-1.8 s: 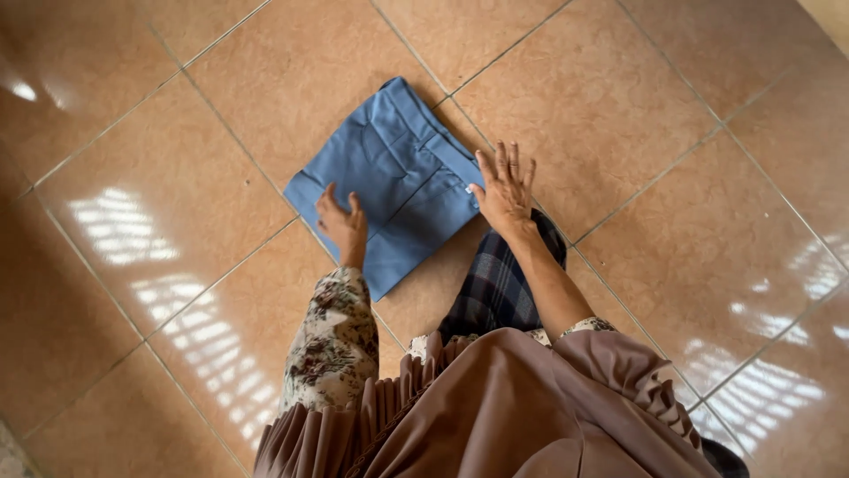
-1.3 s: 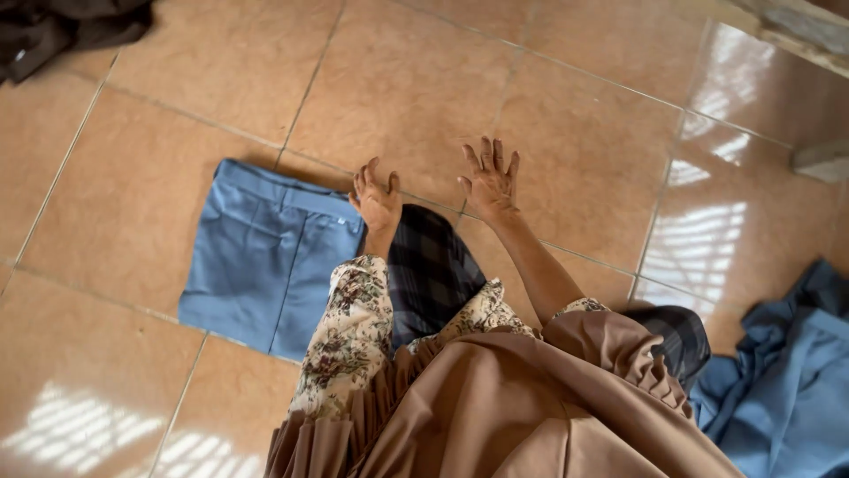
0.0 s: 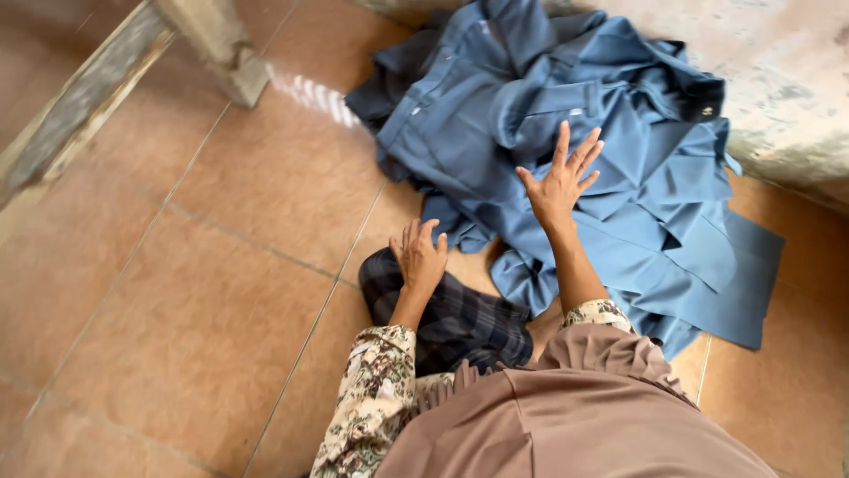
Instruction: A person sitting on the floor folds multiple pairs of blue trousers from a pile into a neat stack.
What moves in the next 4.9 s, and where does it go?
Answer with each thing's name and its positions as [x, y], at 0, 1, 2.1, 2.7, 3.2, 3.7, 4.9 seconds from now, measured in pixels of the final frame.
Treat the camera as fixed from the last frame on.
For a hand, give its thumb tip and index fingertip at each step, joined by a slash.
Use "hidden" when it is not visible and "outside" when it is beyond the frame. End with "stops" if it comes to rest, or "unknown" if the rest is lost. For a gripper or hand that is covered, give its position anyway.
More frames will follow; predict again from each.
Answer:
blue trousers: [630, 186] [598, 190] [502, 152] [519, 197] [517, 192] [468, 186] [286, 315]
left hand: [444, 238]/[436, 222] [384, 223]/[380, 198] [302, 216]/[300, 209] [310, 252]/[283, 274] [283, 236]/[253, 220] [250, 263]/[218, 251] outside
right hand: [515, 172]/[561, 126] [585, 185]/[543, 165] [337, 171]/[321, 158] [347, 269]/[321, 258] [467, 236]/[466, 235] [439, 216]/[455, 215] [289, 386]/[299, 381]

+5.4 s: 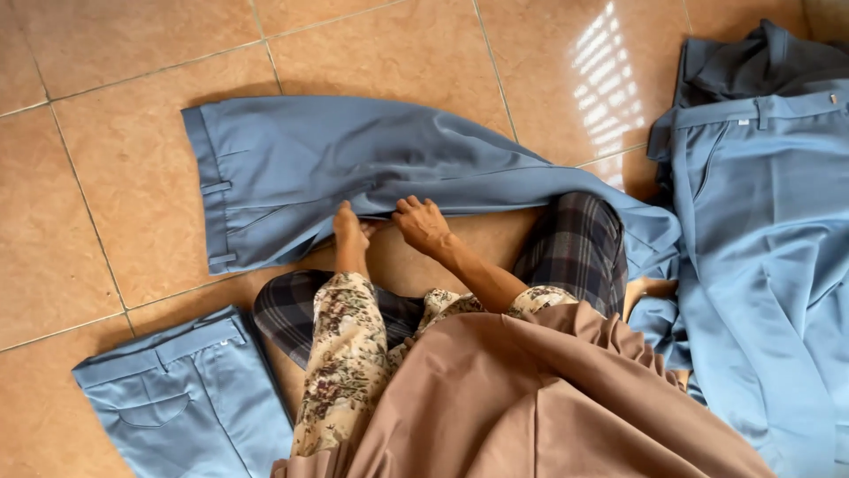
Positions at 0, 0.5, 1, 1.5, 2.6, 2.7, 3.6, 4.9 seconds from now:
blue trousers: [431, 162] [315, 175] [303, 174] [313, 151] [254, 137] [254, 133] [296, 171] [280, 179]
left hand: [343, 193]/[344, 206] [201, 230]/[213, 246] [325, 189]/[363, 202] [292, 166]/[319, 172] [192, 153]/[220, 141] [180, 146]/[209, 133] [353, 235]/[353, 216] [313, 248]/[319, 236]
right hand: [403, 216]/[403, 220] [443, 202]/[441, 205] [429, 201]/[430, 197] [457, 192]/[460, 186] [484, 154]/[477, 147] [504, 116]/[493, 108] [509, 175]/[529, 158] [494, 183]/[505, 165]

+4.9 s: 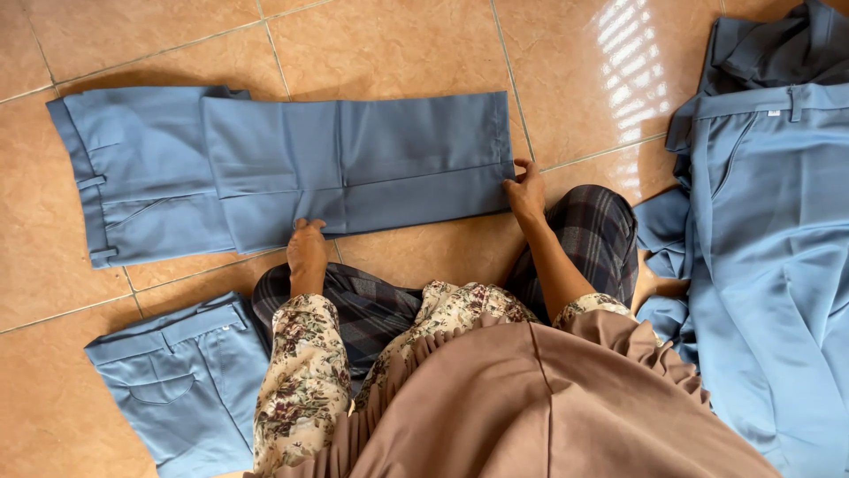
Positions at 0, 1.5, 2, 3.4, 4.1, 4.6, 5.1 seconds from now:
blue trousers: [285, 170] [404, 179] [366, 177] [456, 161] [440, 178] [432, 178] [432, 173]
left hand: [317, 241]/[323, 228] [489, 250]/[511, 229] [517, 270]/[517, 272] [406, 185]/[423, 183] [411, 228]/[388, 206] [406, 226]/[392, 205] [398, 229]/[389, 205]
right hand: [504, 181]/[516, 163] [642, 101]/[643, 73] [419, 205]/[420, 179] [452, 185]/[454, 175] [463, 210]/[463, 186] [518, 189]/[535, 165] [415, 179]/[412, 149]

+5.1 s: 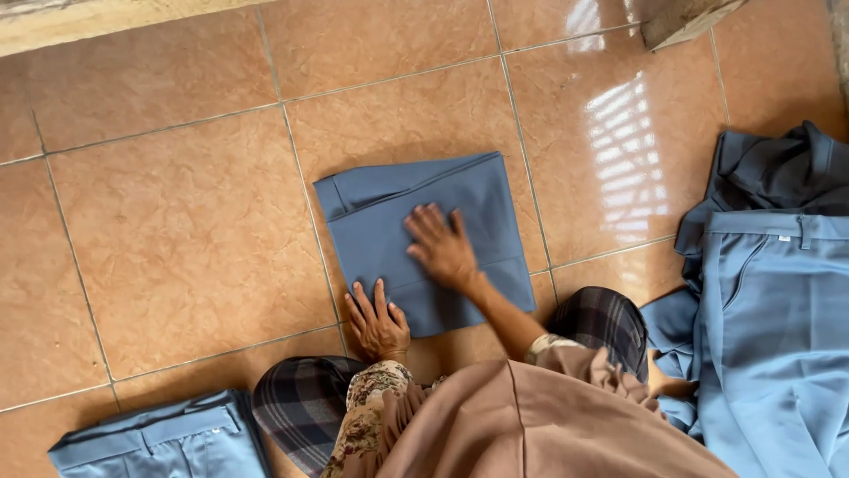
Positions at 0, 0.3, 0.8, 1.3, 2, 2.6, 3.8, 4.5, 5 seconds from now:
blue trousers: [424, 246] [422, 248] [413, 237] [431, 233] [391, 237] [445, 235] outside outside [150, 454]
left hand: [390, 305]/[380, 279] [387, 304]/[377, 279] [384, 298]/[375, 274] [387, 289]/[355, 289] [449, 282]/[409, 242] [420, 316]/[406, 311] outside outside outside
right hand: [407, 252]/[404, 222] [470, 174]/[479, 145] [480, 268]/[490, 241] [472, 334]/[480, 271] [449, 305]/[437, 298] [476, 298]/[456, 304] [38, 476]/[62, 419] [164, 466]/[161, 423] [170, 429]/[144, 405]

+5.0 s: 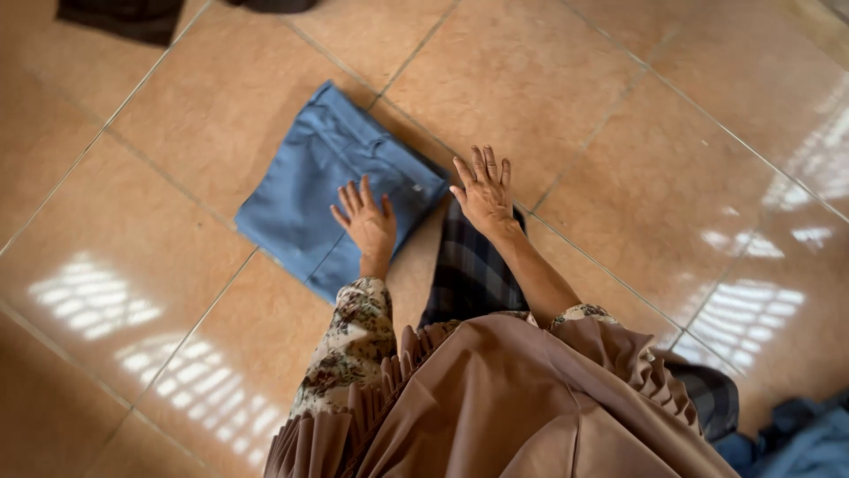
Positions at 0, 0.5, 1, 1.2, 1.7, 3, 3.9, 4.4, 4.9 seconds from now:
blue trousers: outside outside outside outside outside outside outside outside [665, 342]
left hand: [385, 201]/[364, 179] [554, 207]/[553, 183] [651, 312]/[659, 300] [672, 388]/[687, 386] [693, 462]/[699, 460] outside outside outside [557, 181]/[534, 191]
right hand: [452, 188]/[457, 159] [597, 227]/[622, 205] [688, 347]/[718, 349] [703, 425]/[731, 438] outside outside outside outside [667, 332]/[660, 330]

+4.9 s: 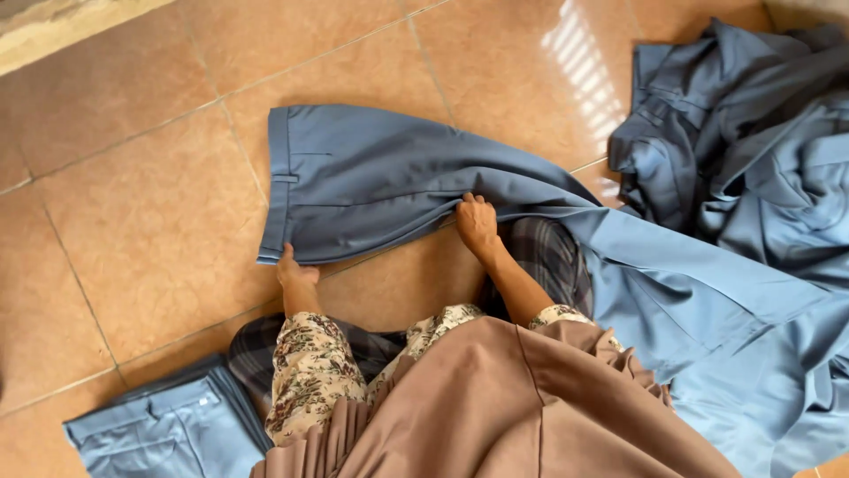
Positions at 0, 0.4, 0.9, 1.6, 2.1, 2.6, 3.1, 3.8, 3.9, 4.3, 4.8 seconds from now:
blue trousers: [511, 186] [435, 194] [370, 239] [329, 232] [318, 229] [313, 230] [275, 237] [308, 256] [312, 256] [312, 270] [316, 263]
left hand: [280, 236]/[291, 249] [198, 297]/[215, 304] [295, 296]/[332, 285] [212, 273]/[240, 262] [203, 289]/[237, 277] [187, 297]/[219, 283] [140, 312]/[161, 292] [271, 288]/[265, 281] [342, 275]/[328, 263] [360, 294]/[342, 275] [362, 294]/[344, 274]
right hand: [465, 208]/[463, 212] [384, 242]/[388, 241] [328, 280]/[336, 278] [441, 242]/[446, 245] [429, 194]/[433, 202] [446, 199]/[452, 204] [483, 170]/[484, 172] [484, 229]/[497, 208] [482, 232]/[498, 209] [403, 258]/[390, 236] [492, 240]/[484, 224]

